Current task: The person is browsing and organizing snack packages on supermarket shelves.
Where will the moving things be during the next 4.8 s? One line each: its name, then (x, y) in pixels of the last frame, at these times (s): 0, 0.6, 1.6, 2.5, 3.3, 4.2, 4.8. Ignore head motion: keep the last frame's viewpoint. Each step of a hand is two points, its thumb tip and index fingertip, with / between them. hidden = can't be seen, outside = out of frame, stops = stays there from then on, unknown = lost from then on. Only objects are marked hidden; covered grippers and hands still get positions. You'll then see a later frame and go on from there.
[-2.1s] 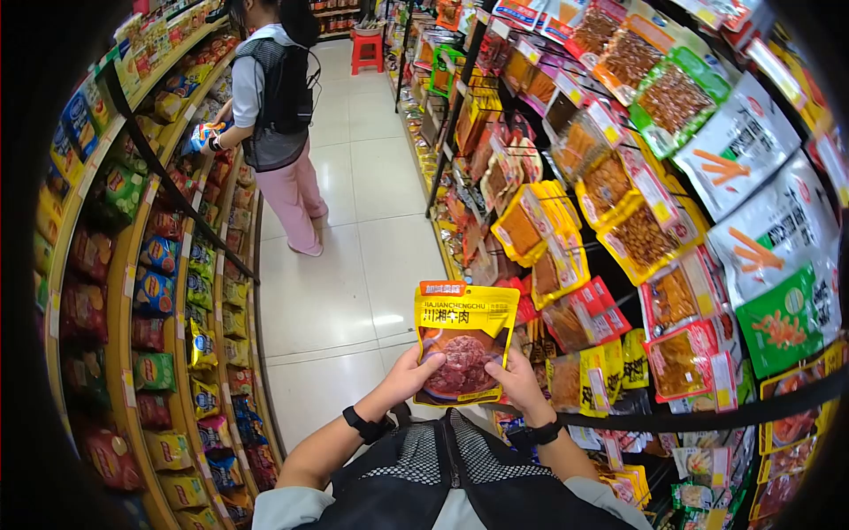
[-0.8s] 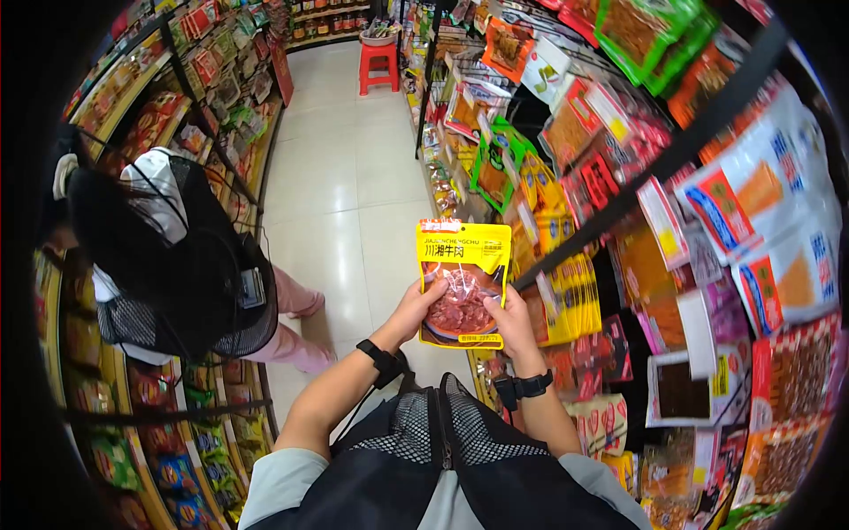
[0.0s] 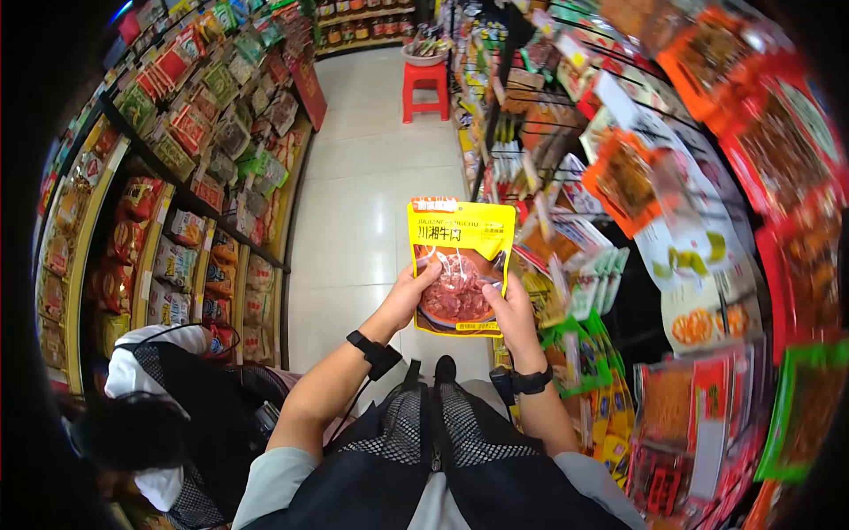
yellow beef snack packet: (460, 268) (361, 107) (356, 29) (389, 5) (429, 5) (422, 35) (420, 34)
left hand: (438, 264)/(446, 258) (353, 113)/(361, 116) (349, 36)/(353, 40) (387, 7)/(391, 11) (426, 6)/(429, 9) (420, 36)/(426, 39) (430, 35)/(434, 37)
right hand: (485, 287)/(485, 268) (383, 112)/(382, 109) (368, 34)/(366, 35) (397, 11)/(399, 12) (428, 15)/(432, 16) (418, 42)/(418, 46) (426, 46)/(428, 48)

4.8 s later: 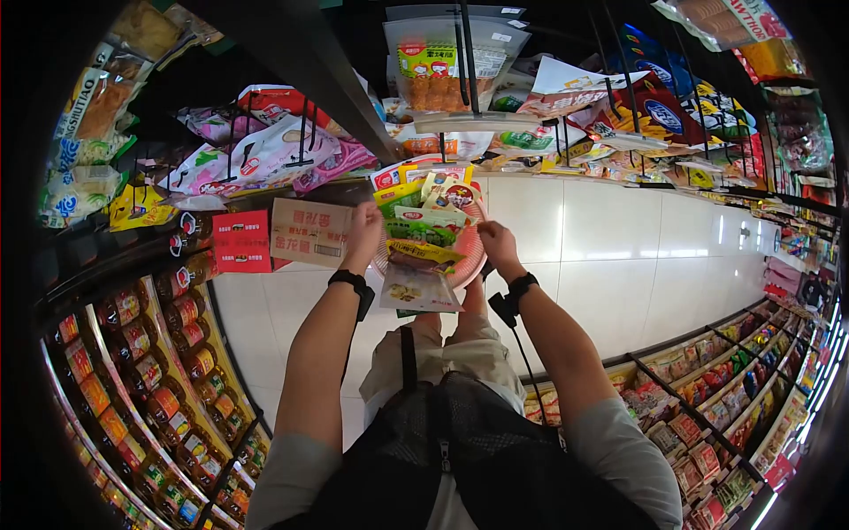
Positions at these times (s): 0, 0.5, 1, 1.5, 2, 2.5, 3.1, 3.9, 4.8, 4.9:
green and yellow winter melon candy bag: (398, 196) (408, 198) (406, 199) (418, 224) (410, 249) (481, 304) (469, 339) (124, 427) hidden hidden
left hand: (379, 219)/(377, 207) (389, 204)/(377, 190) (384, 204)/(386, 195) (395, 218)/(397, 212) (369, 249)/(371, 239) (459, 310)/(460, 274) (464, 379)/(466, 343) (160, 455)/(137, 415) unknown
right hand: (483, 232)/(480, 226) (473, 204)/(477, 188) (473, 202)/(470, 196) (442, 214)/(434, 207) (450, 250)/(450, 244) (550, 273)/(539, 251) (504, 354)/(494, 333) (180, 458)/(169, 422) unknown

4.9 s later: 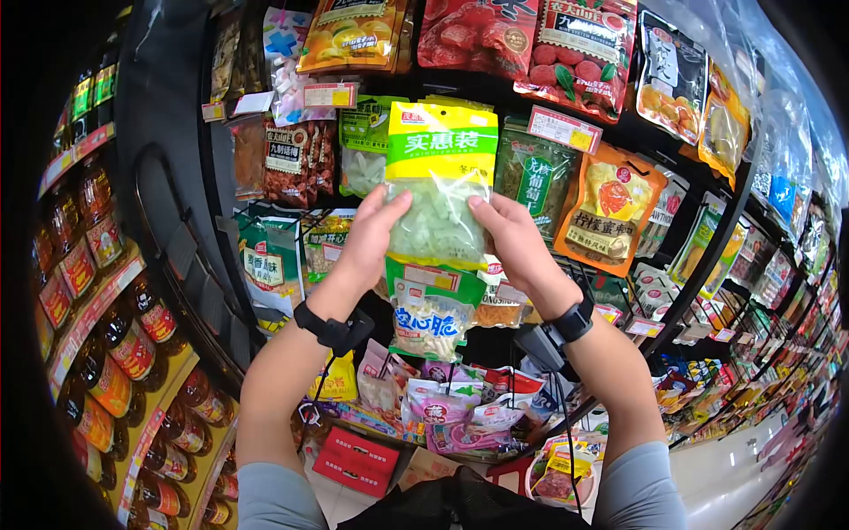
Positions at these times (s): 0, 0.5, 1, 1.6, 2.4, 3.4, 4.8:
green and yellow winter melon candy bag: (439, 184) (434, 171) (437, 167) (447, 158) (444, 159) (444, 159) hidden
white sweet potato strips packet: (501, 297) (501, 297) (501, 297) (501, 297) (501, 297) (503, 310) (564, 479)
left hand: (408, 194)/(417, 181) (403, 179)/(414, 172) (414, 176)/(419, 175) (426, 168)/(417, 173) (435, 342)/(436, 341) (491, 322)/(492, 314) (549, 487)/(546, 484)
right hand: (474, 195)/(456, 203) (462, 185)/(448, 191) (458, 183)/(449, 189) (461, 179)/(457, 182) (546, 330)/(542, 324) (524, 315)/(523, 310) (578, 488)/(575, 481)

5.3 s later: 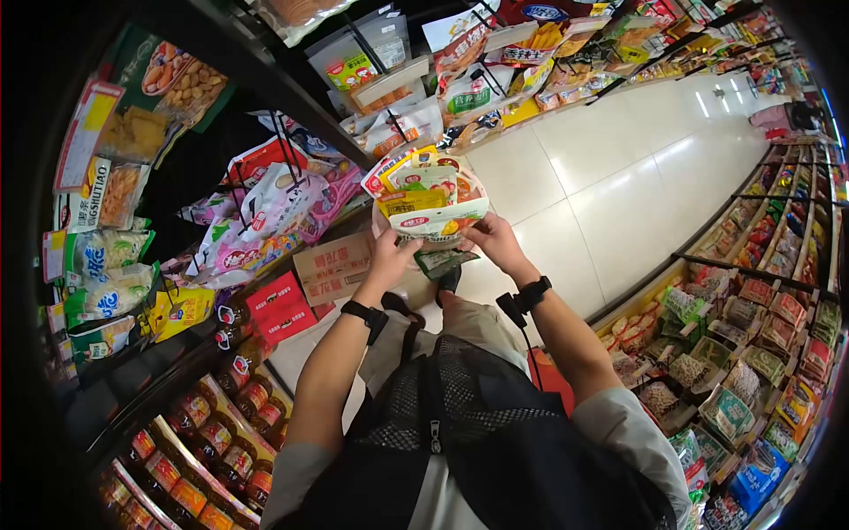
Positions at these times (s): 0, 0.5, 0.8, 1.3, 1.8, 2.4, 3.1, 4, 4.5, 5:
white candy pouch with clear window: hidden (439, 246) (439, 246) (439, 246) (435, 245) (433, 203) (426, 245) (221, 365) (144, 411) (115, 415)
left hand: (416, 242)/(413, 230) (417, 249)/(411, 231) (413, 250)/(400, 222) (402, 257)/(399, 227) (403, 245)/(396, 232) (413, 231)/(398, 216) (406, 262)/(405, 237) (249, 361)/(251, 342) (166, 395)/(161, 380) (127, 374)/(125, 361)
right hand: (465, 233)/(462, 223) (462, 248)/(460, 237) (459, 249)/(462, 245) (470, 232)/(470, 219) (461, 235)/(461, 231) (466, 193)/(459, 186) (477, 190)/(464, 173) (277, 337)/(272, 319) (168, 389)/(165, 374) (137, 419)/(126, 401)

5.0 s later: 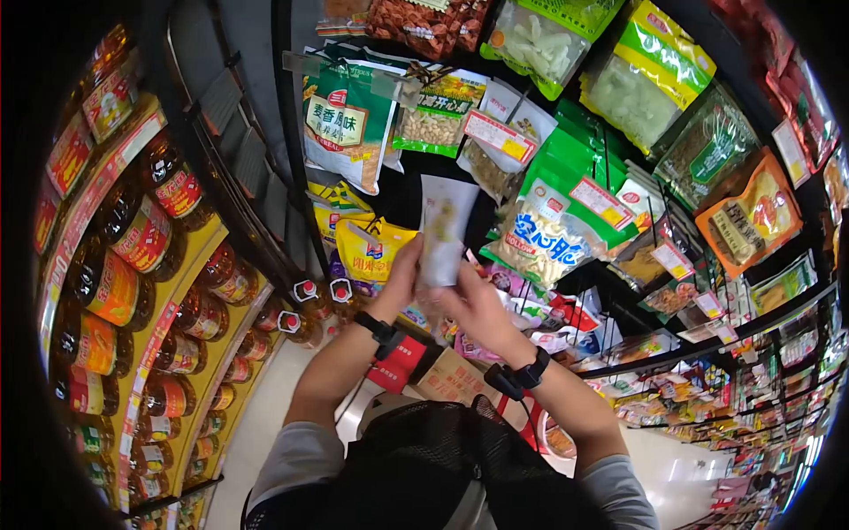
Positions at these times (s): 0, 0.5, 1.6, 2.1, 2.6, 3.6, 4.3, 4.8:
white candy pouch with clear window: (442, 242) (408, 271) (478, 186) (479, 193) (480, 190) (495, 153) stops
left hand: (423, 239)/(440, 237) (422, 254)/(442, 259) (437, 163)/(432, 182) (440, 167)/(436, 183) (439, 163)/(434, 182) (467, 147)/(461, 150) (458, 162)/(448, 160) (425, 171)/(424, 175)
right hand: (436, 295)/(444, 265) (420, 339)/(418, 291) (477, 237)/(482, 221) (476, 241)/(478, 225) (478, 239)/(479, 224) (505, 190)/(511, 189) (494, 208)/(509, 199) (530, 242)/(521, 240)

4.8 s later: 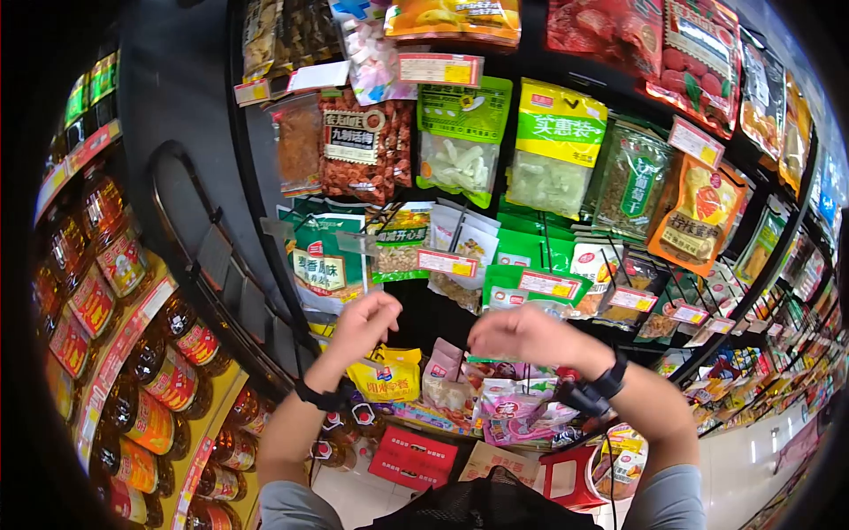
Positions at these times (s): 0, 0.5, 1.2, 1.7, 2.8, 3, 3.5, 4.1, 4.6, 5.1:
dark red preserved plum packet: (356, 147) (356, 145) (364, 145) (329, 157) (583, 428) (599, 466) (644, 491) (637, 477) stops
left hand: (395, 310)/(396, 313) (324, 152)/(309, 152) (347, 164)/(344, 168) (295, 173)/(305, 166) (557, 450)/(562, 432) (575, 479)/(579, 469) (630, 492)/(630, 486) (625, 478)/(621, 476) (611, 478)/(612, 475) (606, 451)/(601, 444)
right hand: (480, 345)/(475, 345) (387, 172)/(400, 156) (366, 178)/(374, 171) (353, 171)/(342, 175) (587, 460)/(586, 450) (597, 489)/(596, 481) (644, 502)/(644, 494) (645, 480)/(645, 476) (642, 481)/(642, 476) (643, 455)/(644, 456)

